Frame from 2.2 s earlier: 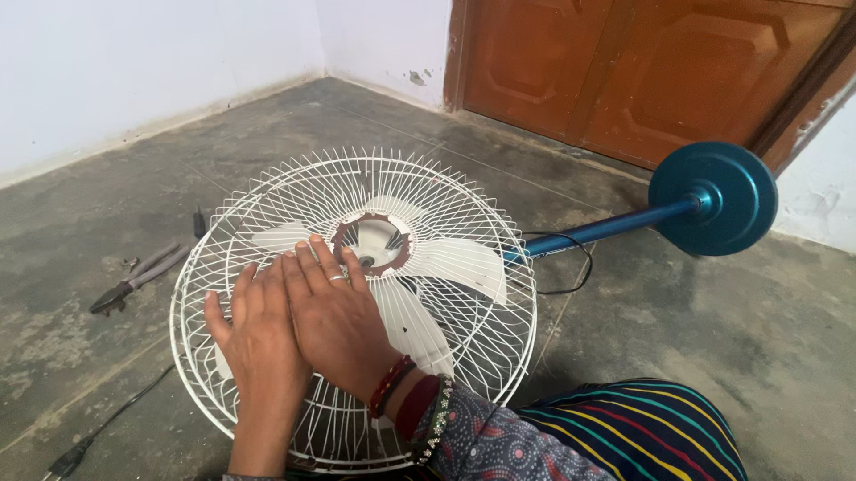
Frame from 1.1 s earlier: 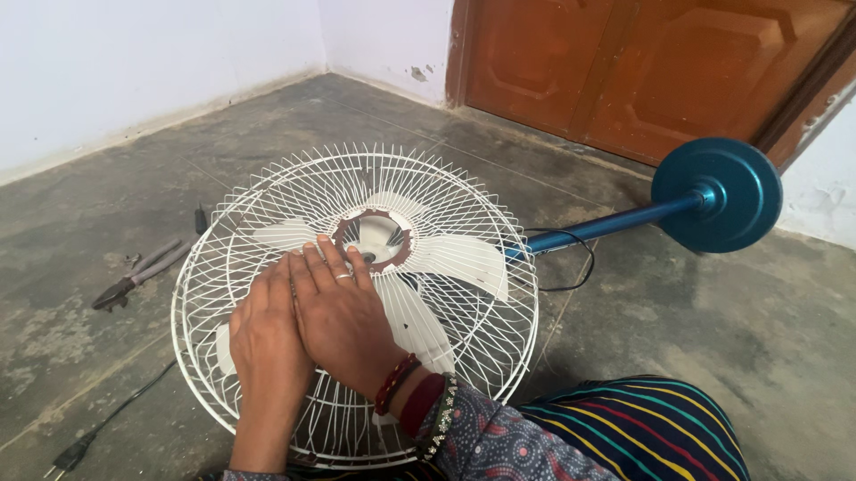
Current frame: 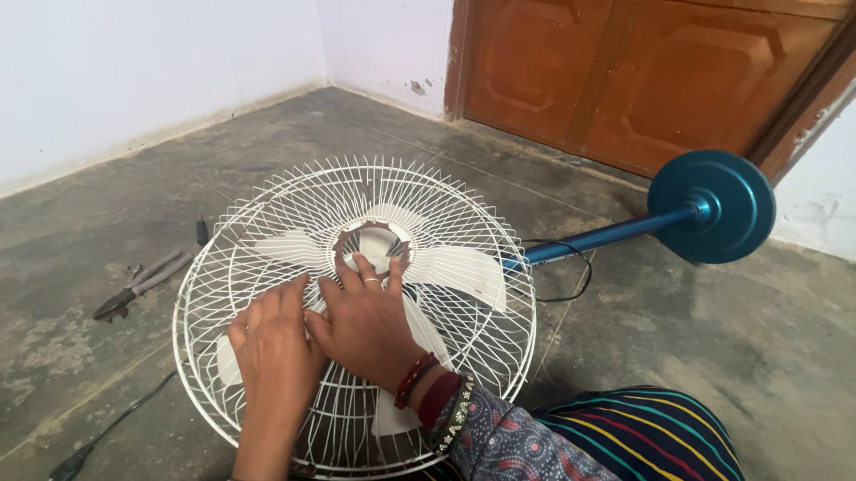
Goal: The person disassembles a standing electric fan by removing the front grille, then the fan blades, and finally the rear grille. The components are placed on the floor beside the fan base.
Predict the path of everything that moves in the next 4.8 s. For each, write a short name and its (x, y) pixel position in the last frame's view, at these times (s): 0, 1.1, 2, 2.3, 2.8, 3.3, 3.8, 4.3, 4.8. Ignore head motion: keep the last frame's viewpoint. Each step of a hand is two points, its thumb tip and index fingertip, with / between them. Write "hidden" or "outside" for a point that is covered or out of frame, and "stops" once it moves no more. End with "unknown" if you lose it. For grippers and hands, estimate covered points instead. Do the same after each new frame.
left hand: (314, 316)/(301, 275) (328, 322)/(308, 280) (319, 308)/(308, 284) (357, 331)/(345, 309) (381, 347)/(372, 329) (403, 364)/(390, 343) (472, 404)/(472, 377) (504, 417)/(509, 397) (494, 410)/(500, 389)
right hand: (308, 314)/(323, 279) (316, 313)/(330, 270) (330, 316)/(329, 275) (361, 343)/(359, 304) (384, 372)/(382, 323) (403, 383)/(405, 336) (491, 388)/(494, 355) (521, 390)/(519, 377) (522, 392)/(511, 383)

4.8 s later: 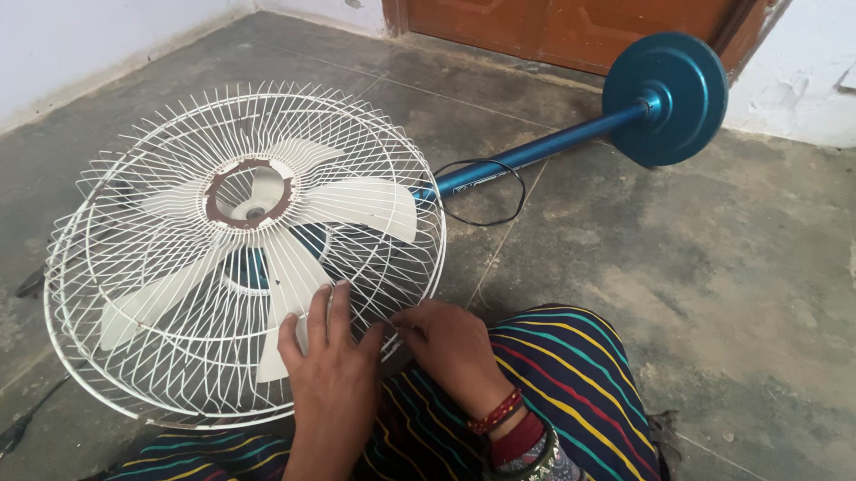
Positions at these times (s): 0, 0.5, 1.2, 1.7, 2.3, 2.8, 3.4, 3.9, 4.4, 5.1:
left hand: (369, 352)/(377, 329) (384, 347)/(383, 332) (370, 348)/(380, 327) (370, 344)/(377, 322) (422, 228)/(418, 216) (449, 198)/(437, 188) (449, 209)/(436, 191) (438, 205)/(431, 189) (444, 179)/(438, 180) (447, 204)/(440, 186)
right hand: (403, 330)/(395, 321) (396, 334)/(392, 327) (395, 329)/(391, 322) (390, 327)/(389, 322) (435, 218)/(431, 207) (450, 198)/(449, 189) (441, 203)/(443, 196) (444, 211)/(445, 197) (449, 208)/(447, 188) (442, 213)/(448, 204)

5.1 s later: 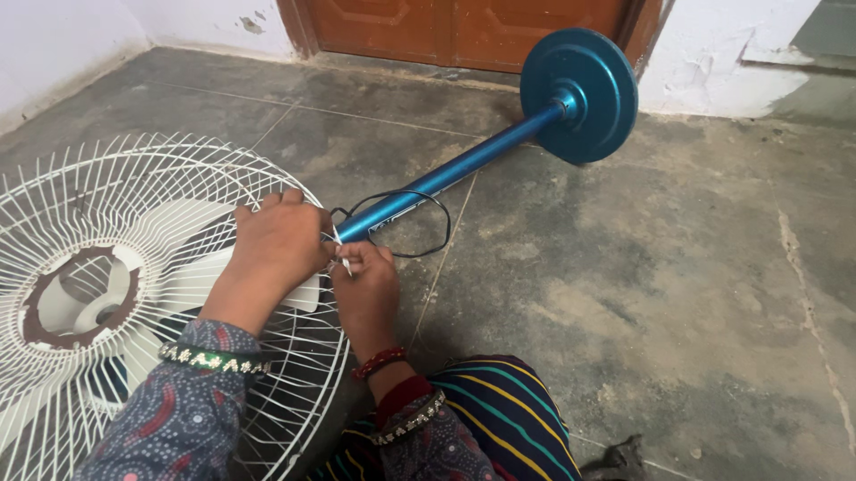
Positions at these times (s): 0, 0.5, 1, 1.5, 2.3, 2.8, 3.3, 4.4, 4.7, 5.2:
white wire front fan grille with center ring: (80, 298) (78, 295) (69, 292) (79, 295) (23, 311) (23, 311) (23, 311) (109, 291) (100, 297) (89, 299)
left hand: (336, 257)/(328, 235) (326, 244)/(308, 231) (322, 245)/(307, 237) (301, 269)/(288, 226) outside outside outside outside outside outside
right hand: (335, 266)/(341, 254) (328, 261)/(329, 256) (327, 257)/(323, 260) (320, 272)/(327, 254) outside outside outside outside outside outside

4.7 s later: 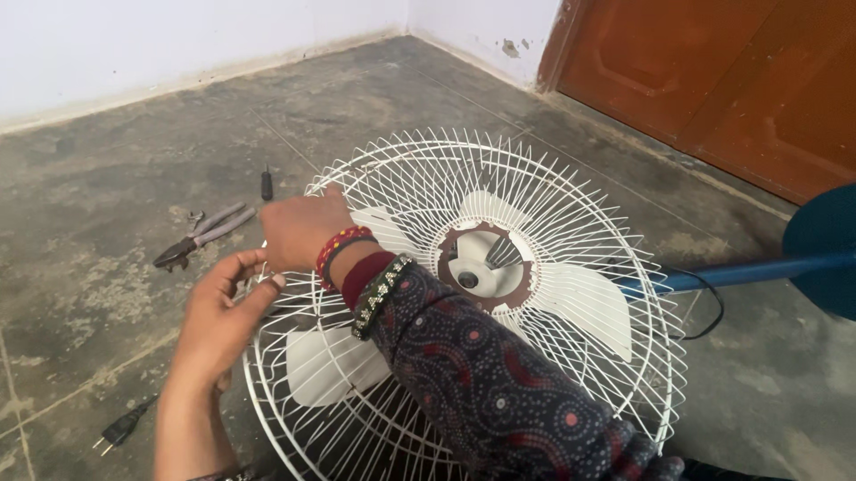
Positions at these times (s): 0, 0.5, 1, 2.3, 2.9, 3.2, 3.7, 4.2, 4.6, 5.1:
white wire front fan grille with center ring: (484, 266) (488, 267) (483, 265) (481, 268) (489, 274) (475, 250) (343, 231) outside outside outside
left hand: (278, 283)/(272, 255) (282, 278)/(272, 260) (286, 295)/(278, 270) (420, 318)/(378, 281) (458, 366)/(421, 293) (443, 363)/(417, 296) (293, 390)/(252, 312) outside unknown
right hand: (273, 261)/(283, 239) (273, 248)/(272, 228) (284, 272)/(275, 232) (456, 335)/(479, 295) (458, 340)/(486, 315) (443, 332)/(478, 304) (283, 357)/(332, 274) outside unknown

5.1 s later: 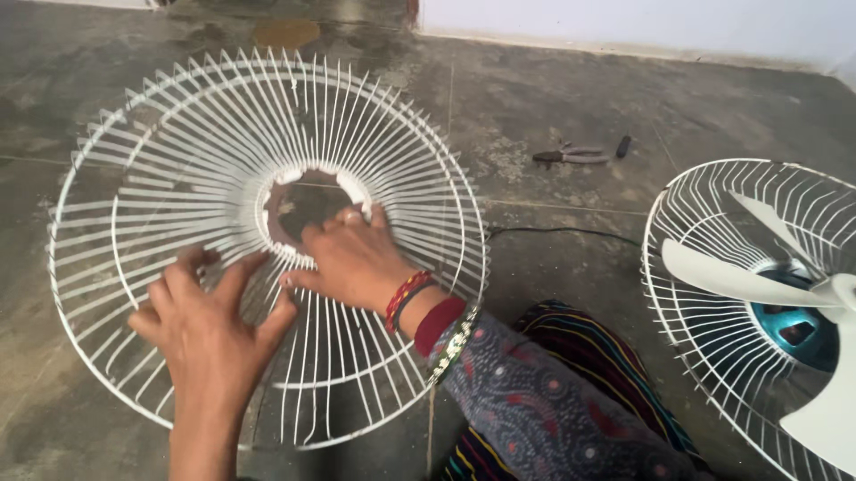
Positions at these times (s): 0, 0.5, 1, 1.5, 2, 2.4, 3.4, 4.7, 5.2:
white wire front fan grille with center ring: (313, 214) (308, 290) (328, 310) (332, 301) (332, 301) (332, 301) (332, 301) hidden hidden
white five-blade fan propeller: (843, 290) (843, 290) (843, 290) (843, 290) (843, 290) (843, 290) (843, 290) (801, 291) (800, 291)
left hand: (291, 306)/(259, 259) (293, 379)/(265, 337) (314, 379)/(288, 347) (311, 366)/(278, 333) (341, 316)/(310, 280) (466, 273)/(452, 228) (845, 297)/(842, 284) (847, 293)/(814, 282) (819, 297)/(810, 287)
right hand: (286, 282)/(317, 245) (292, 355)/(312, 321) (319, 377)/(326, 331) (332, 381)/(322, 327) (360, 327)/(346, 274) (485, 301)/(484, 230) (811, 317)/outside (803, 320)/(841, 292) (814, 309)/(851, 284)

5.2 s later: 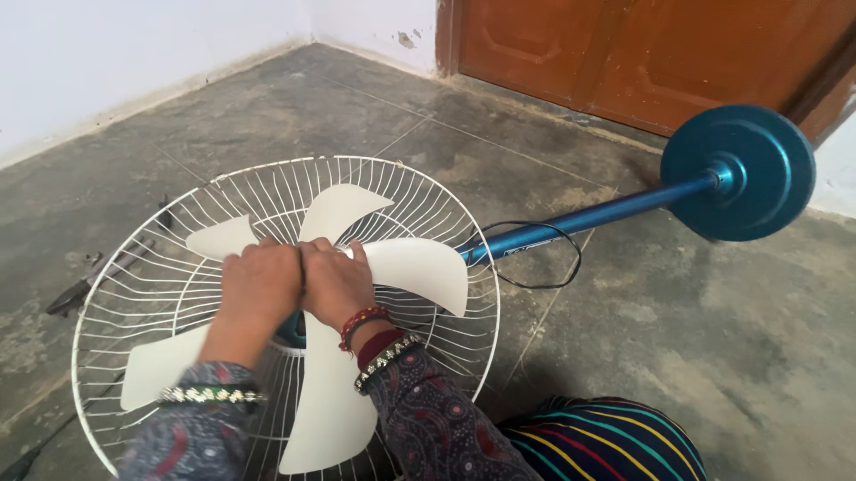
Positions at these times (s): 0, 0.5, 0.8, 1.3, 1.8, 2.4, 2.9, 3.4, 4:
white five-blade fan propeller: (310, 262) (307, 263) (307, 263) (306, 264) (306, 263) (303, 267) (296, 273) (286, 271) (289, 259)
left hand: (292, 276)/(287, 269) (293, 265)/(289, 257) (297, 260)/(294, 252) (294, 266)/(286, 255) (295, 274)/(298, 265) (293, 264)/(289, 274) (289, 328)/(267, 266) (278, 352)/(258, 296) (273, 335)/(262, 285)
right hand: (293, 292)/(297, 251) (296, 289)/(299, 260) (305, 289)/(298, 255) (290, 291)/(294, 248) (292, 312)/(294, 251) (299, 275)/(293, 250) (293, 320)/(300, 248) (298, 305)/(288, 259) (311, 299)/(290, 252)

